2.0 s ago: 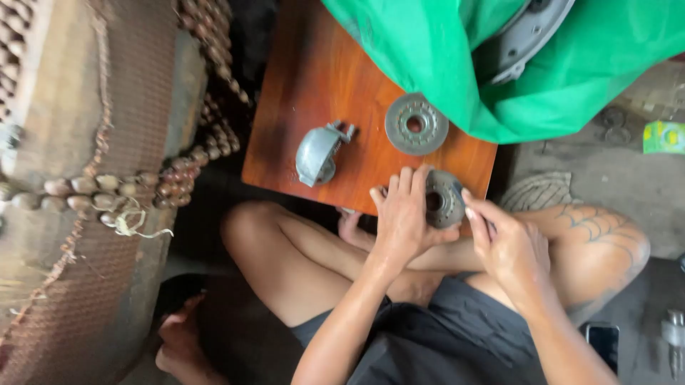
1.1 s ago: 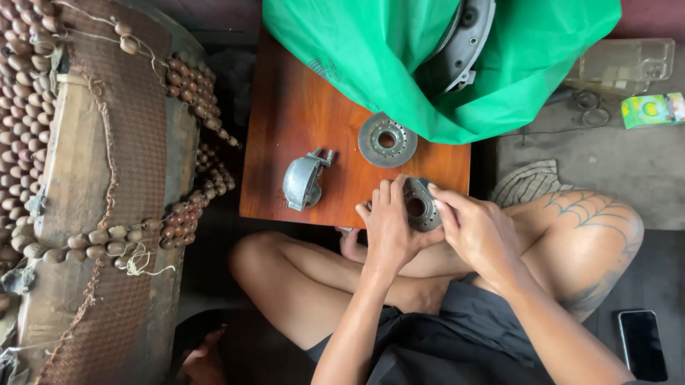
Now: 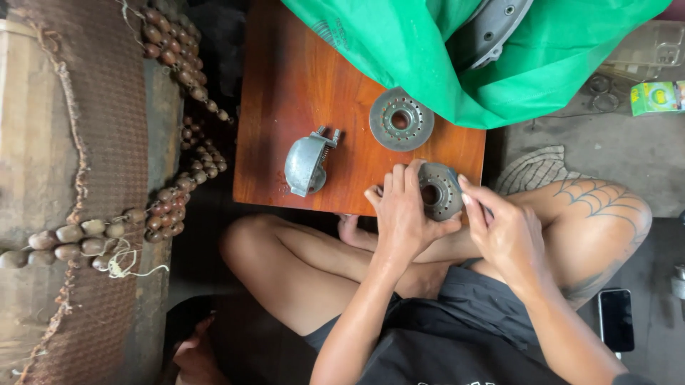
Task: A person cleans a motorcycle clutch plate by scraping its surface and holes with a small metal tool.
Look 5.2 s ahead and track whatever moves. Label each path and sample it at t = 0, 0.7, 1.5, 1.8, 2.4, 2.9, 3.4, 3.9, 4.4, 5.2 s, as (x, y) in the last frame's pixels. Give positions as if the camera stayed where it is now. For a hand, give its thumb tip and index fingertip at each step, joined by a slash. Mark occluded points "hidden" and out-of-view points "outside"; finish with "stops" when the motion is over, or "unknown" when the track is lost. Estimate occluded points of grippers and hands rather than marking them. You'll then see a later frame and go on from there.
small dark metal scraping tool: (458, 184) (459, 184) (447, 175) (440, 174) (435, 168) (425, 185) (417, 172) (419, 172) (403, 186) (406, 182)
left hand: (458, 224)/(420, 161) (460, 222)/(420, 161) (466, 227)/(422, 160) (466, 228)/(420, 162) (457, 230)/(419, 157) (446, 219)/(398, 171) (446, 219)/(399, 175) (451, 221)/(401, 180) (435, 209)/(402, 181) (431, 203)/(402, 179)
right hand: (469, 200)/(459, 187) (467, 198)/(461, 188) (460, 198)/(449, 181) (457, 192)/(442, 176) (450, 182)/(437, 170) (436, 203)/(426, 190) (431, 190)/(424, 178) (437, 188)/(427, 180) (425, 206)/(412, 197) (425, 199)/(414, 188)

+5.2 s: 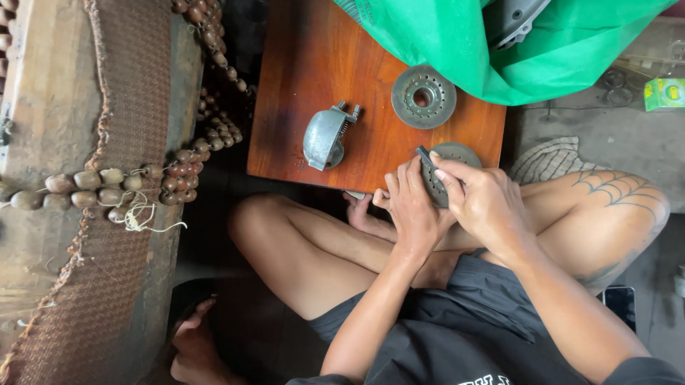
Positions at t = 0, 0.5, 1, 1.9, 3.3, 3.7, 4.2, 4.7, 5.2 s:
small dark metal scraping tool: (427, 159) (457, 142) (473, 140) (456, 153) (450, 152) (435, 172) (456, 151) (443, 157) (455, 143)
left hand: (453, 180)/(425, 155) (478, 193)/(430, 151) (484, 192)/(433, 149) (470, 187)/(431, 157) (456, 181)/(441, 179) (456, 182)/(441, 179) (454, 177)/(437, 172) (463, 182)/(435, 157) (457, 179)/(433, 155)
right hand: (446, 177)/(434, 166) (470, 160)/(459, 152) (484, 154)/(477, 144) (468, 171)/(456, 158) (472, 164)/(455, 152) (454, 182)/(438, 170) (478, 165)/(460, 149) (459, 174)/(444, 155) (479, 155)/(461, 140)

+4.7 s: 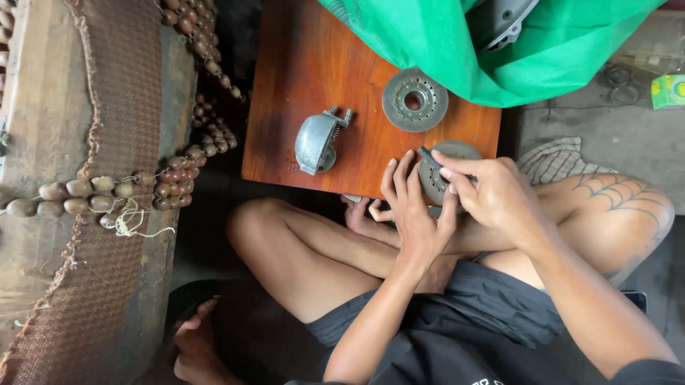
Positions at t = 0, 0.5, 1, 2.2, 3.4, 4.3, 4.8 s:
small dark metal scraping tool: (432, 160) (444, 147) (428, 162) (448, 149) (434, 148) (432, 158) (451, 152)
left hand: (453, 186)/(425, 161) (447, 182)/(423, 159) (452, 187)/(426, 164) (457, 191)/(419, 164) (447, 195)/(424, 183) (457, 196)/(434, 185) (447, 180)/(435, 175)
right hand: (449, 178)/(434, 159) (468, 158)/(450, 144) (445, 181)/(430, 161) (466, 169)/(452, 144) (454, 165)/(439, 148) (450, 177)/(437, 165) (468, 170)/(457, 149)

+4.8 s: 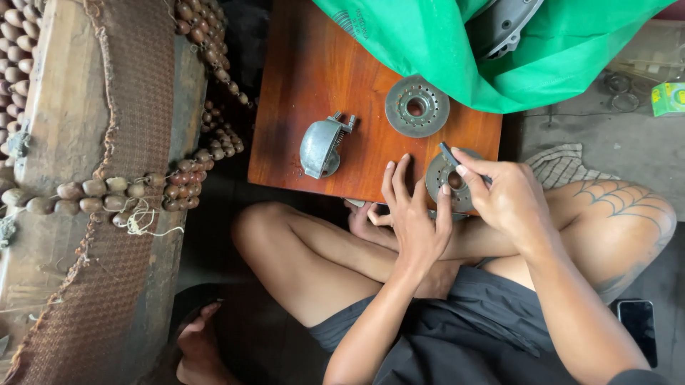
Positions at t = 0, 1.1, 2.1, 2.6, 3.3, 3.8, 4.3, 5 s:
round perforated metal clutch plate: (456, 181) (455, 176) (473, 181) (473, 181) (463, 179) (460, 180) (465, 181) (466, 183)
small dark metal scraping tool: (452, 158) (436, 164) (466, 154) (481, 165) (466, 152) (458, 153) (457, 159) (450, 166)
left hand: (447, 186)/(435, 181) (449, 185)/(434, 183) (204, 327)/(219, 312) (208, 323)/(217, 303) (454, 186)/(448, 170) (448, 182)/(448, 170) (451, 184)/(451, 173) (453, 187)/(451, 176)
right hand: (468, 177)/(457, 155) (458, 182)/(442, 163) (479, 174)/(469, 153) (490, 180)/(486, 151) (483, 176)/(466, 151) (475, 173)/(459, 149) (477, 177)/(461, 156) (474, 183)/(453, 163)

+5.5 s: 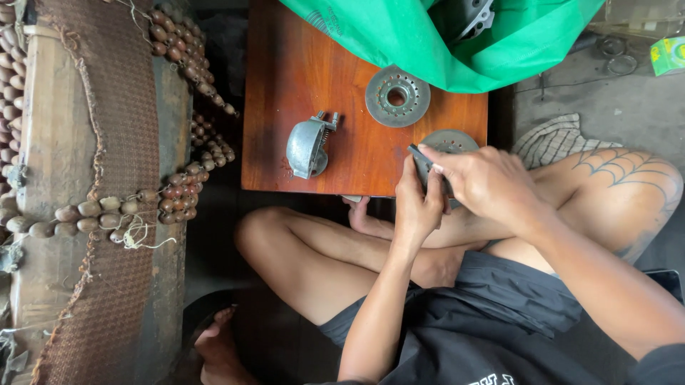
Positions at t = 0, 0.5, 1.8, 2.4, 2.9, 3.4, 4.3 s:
round perforated metal clutch plate: (446, 161) (447, 163) (449, 167) (444, 169) (446, 165) (447, 167) (435, 174)
small dark metal scraping tool: (422, 158) (428, 151) (432, 153) (439, 141) (435, 143) (433, 151) (424, 151)
left hand: (434, 170)/(435, 158) (436, 170)/(436, 158) (443, 175)/(432, 160) (440, 176)/(433, 163) (441, 175)/(430, 161) (446, 174)/(432, 158) (420, 180)/(419, 159)

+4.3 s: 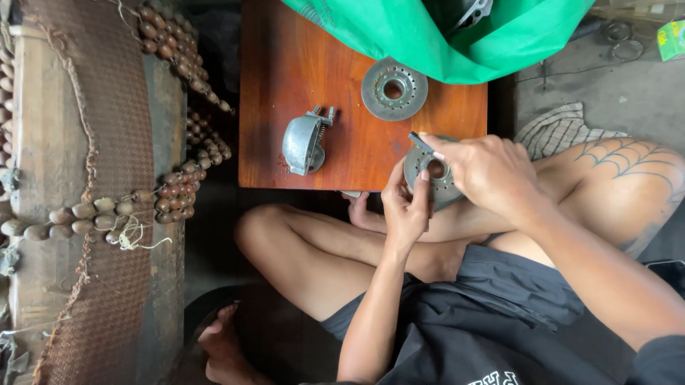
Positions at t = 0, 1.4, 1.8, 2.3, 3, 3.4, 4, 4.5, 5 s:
round perforated metal clutch plate: (436, 169) (432, 170) (429, 171) (431, 169) (422, 165) (418, 164) (422, 160) (423, 165) (426, 164)
small dark metal scraping tool: (424, 145) (408, 153) (407, 147) (422, 141) (420, 142) (407, 143) (415, 139) stops
left hand: (421, 175)/(420, 154) (425, 174)/(427, 173) (425, 173)/(428, 175) (428, 172)/(427, 172) (418, 171)/(410, 155) (414, 171)/(414, 163) (413, 158)/(415, 158) (416, 164)/(420, 169) (419, 164)/(424, 170)
right hand: (451, 161)/(422, 147) (441, 162)/(411, 146) (433, 160)/(405, 146) (444, 164)/(420, 147) (440, 161)/(423, 138) (433, 161)/(416, 139) (439, 160)/(418, 138) (437, 163)/(412, 143) (437, 163)/(416, 144)

